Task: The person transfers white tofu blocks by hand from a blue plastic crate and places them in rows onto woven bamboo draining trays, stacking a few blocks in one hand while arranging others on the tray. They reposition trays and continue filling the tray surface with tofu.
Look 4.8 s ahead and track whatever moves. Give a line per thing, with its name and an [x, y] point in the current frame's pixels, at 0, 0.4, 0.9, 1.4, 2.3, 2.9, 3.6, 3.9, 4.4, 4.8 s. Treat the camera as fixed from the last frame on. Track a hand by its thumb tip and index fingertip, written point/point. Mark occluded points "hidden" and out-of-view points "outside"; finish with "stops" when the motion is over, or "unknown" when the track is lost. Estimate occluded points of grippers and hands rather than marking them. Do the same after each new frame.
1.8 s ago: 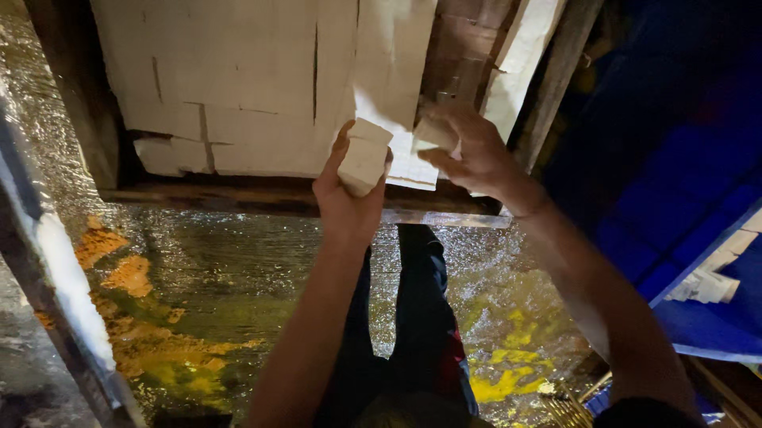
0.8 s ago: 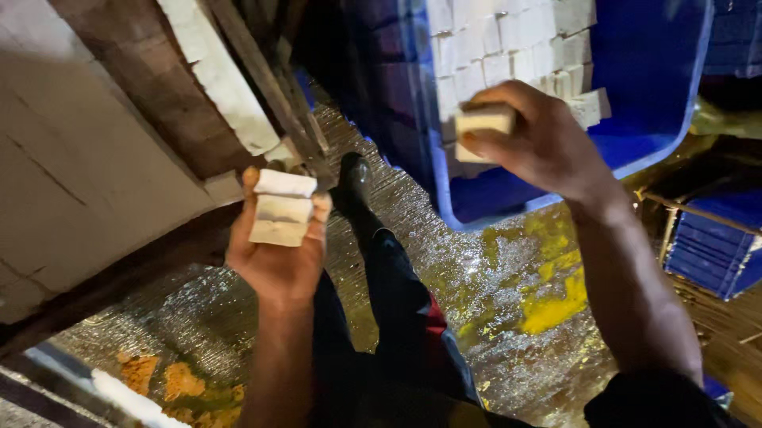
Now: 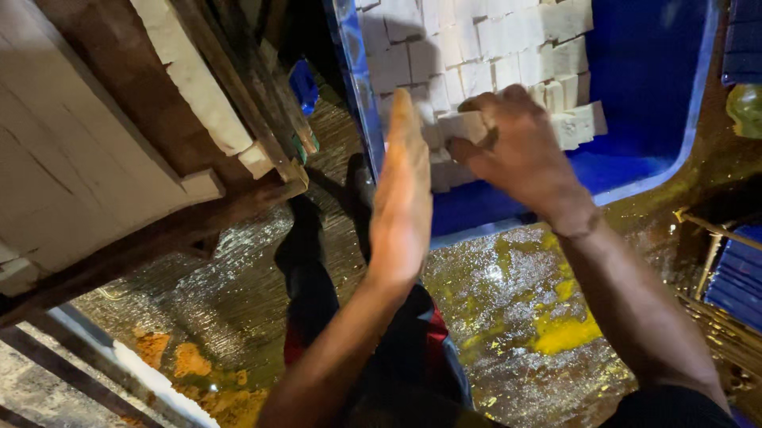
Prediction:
stack of white tofu blocks: [462, 127] [459, 84] hidden hidden hidden hidden hidden hidden hidden hidden
stack of white tofu blocks: hidden hidden hidden outside outside [37, 90] [44, 115] [26, 127] [197, 135] [452, 153]
stack of white tofu blocks: hidden hidden hidden hidden [28, 1] outside [110, 60] [123, 81] [498, 109] [540, 114]
left hand: [404, 146]/[400, 94] [116, 222]/[128, 180] [105, 210]/[58, 202] [132, 217]/[94, 210] [31, 58]/[44, 45] outside/[7, 62] [5, 118]/[15, 87] outside [149, 122]/[182, 75] [423, 138]/[446, 86]
right hand: [446, 152]/[462, 107] [465, 78]/[476, 43] unknown

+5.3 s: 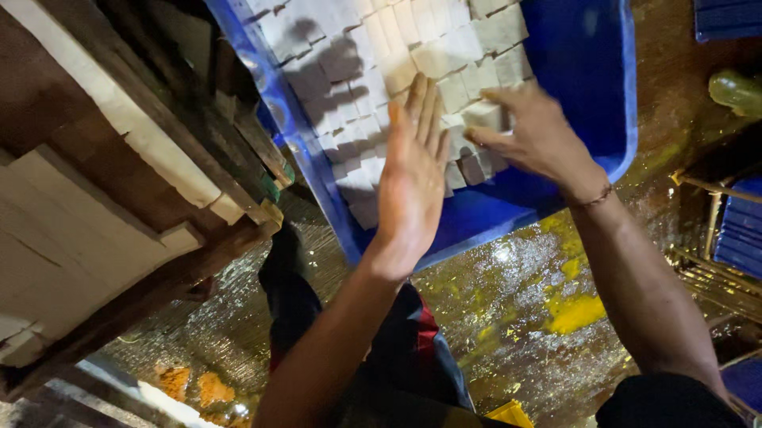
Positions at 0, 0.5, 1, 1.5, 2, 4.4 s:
stack of white tofu blocks: hidden hidden [78, 146] [125, 184] [173, 209] hidden
left hand: [393, 119]/[414, 78] [96, 265]/[82, 252] [96, 269]/[45, 271] [113, 266]/[73, 264] [125, 265]/[90, 262] [131, 269]/[97, 266]
right hand: [481, 119]/[489, 90] [237, 175]/[226, 135] [77, 156]/[62, 139] [129, 210]/[106, 173] [198, 232]/[156, 202] unknown

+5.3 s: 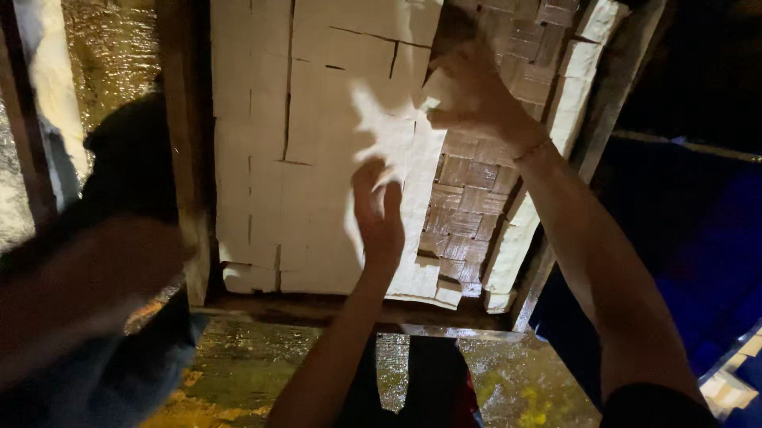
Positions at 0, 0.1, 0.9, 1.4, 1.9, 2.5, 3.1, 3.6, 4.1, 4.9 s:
stack of white tofu blocks: [439, 90] [442, 93] [355, 189] [350, 205] [373, 243] [613, 387] [671, 369] hidden hidden hidden
stack of white tofu blocks: hidden hidden [425, 141] [414, 183] [484, 267] [613, 345] hidden hidden hidden hidden
stack of white tofu blocks: hidden hidden hidden hidden hidden hidden hidden hidden [420, 189] [416, 244]
left hand: [392, 184]/[380, 163] [387, 140]/[390, 122] [325, 177]/[343, 157] [322, 191]/[340, 171] [352, 231]/[376, 209] [602, 366]/[628, 350] [711, 398]/[689, 345] [419, 303]/[408, 272] [353, 267]/[332, 249] [352, 270]/[334, 253]
right hand: [427, 118]/[424, 67] [429, 124]/[425, 76] [415, 153]/[423, 122] [405, 200]/[409, 150] [485, 296]/[478, 242] [608, 360]/[621, 332] [651, 369]/[667, 349] [652, 356]/[686, 340] [406, 196]/[413, 178] [405, 262]/[410, 227]

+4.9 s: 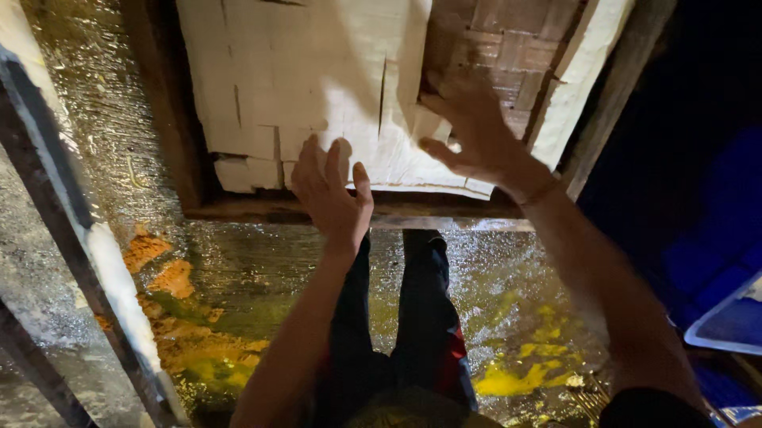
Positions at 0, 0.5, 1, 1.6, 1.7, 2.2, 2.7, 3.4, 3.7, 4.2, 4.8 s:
stack of white tofu blocks: [433, 122] [420, 177] [365, 177] [380, 189] [411, 196] [718, 286] outside hidden hidden hidden hidden
stack of white tofu blocks: hidden [454, 158] [446, 162] [476, 192] [573, 248] [713, 229] hidden hidden hidden hidden hidden
bunch of tofu edge pieces: hidden hidden hidden hidden [460, 185] [460, 185] [460, 185] [460, 185] [460, 185] [477, 192] [442, 185]
left hand: [357, 159]/[333, 138] [391, 160]/[403, 141] [336, 168]/[355, 141] [358, 179]/[378, 158] [390, 180]/[411, 161] [701, 261]/[740, 248] outside [581, 268]/[594, 257] [435, 179]/[446, 154] [435, 166]/[450, 145] [419, 177]/[424, 161]
right hand: [420, 147]/[425, 103] [432, 176]/[433, 124] [431, 174]/[433, 144] [466, 221]/[477, 169] [557, 266]/[579, 219] [715, 224]/[728, 213] outside [663, 262]/[687, 246] [475, 184]/[475, 165] [471, 184]/[480, 164] [427, 189]/[452, 164]

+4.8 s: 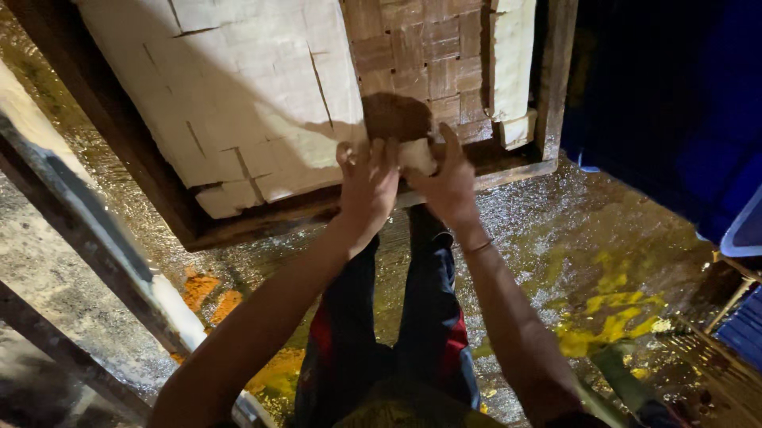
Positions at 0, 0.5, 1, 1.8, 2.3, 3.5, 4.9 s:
bunch of tofu edge pieces: [416, 156] [454, 148] [485, 136] outside hidden hidden hidden
stack of tofu edge pieces: hidden hidden hidden hidden hidden outside [432, 0]
left hand: [393, 155]/[392, 137] [417, 122]/[412, 96] [436, 107]/[464, 89] outside [551, 147]/[543, 126] [406, 156]/[400, 145] outside
right hand: [406, 165]/[425, 132] [468, 164]/[462, 134] [470, 168]/[504, 127] outside outside outside outside

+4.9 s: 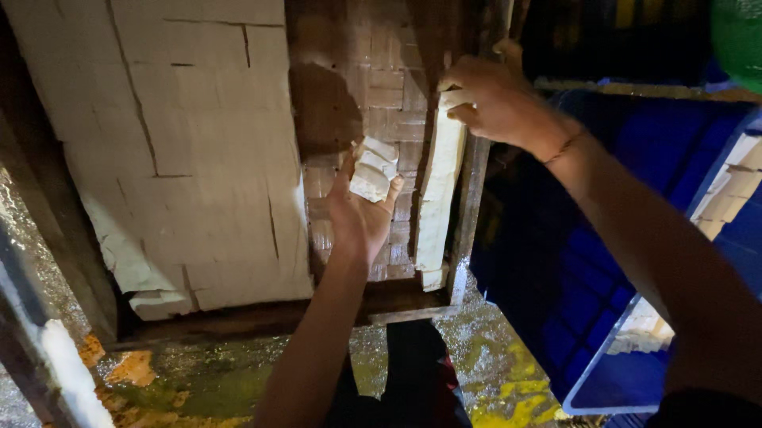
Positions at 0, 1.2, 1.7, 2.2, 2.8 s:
stack of tofu edge pieces: [374, 170] [468, 272] [615, 320] hidden hidden
stack of tofu edge pieces: [454, 105] [622, 279] [706, 361] hidden hidden
left hand: [347, 157]/[364, 143] [451, 251]/[481, 235] [609, 303]/[629, 274] [518, 335]/[513, 266] [353, 271]/[330, 247]
right hand: [451, 115]/[446, 97] [613, 286]/[622, 265] [666, 356]/[717, 305] [581, 277]/[594, 255] [437, 160]/[441, 132]

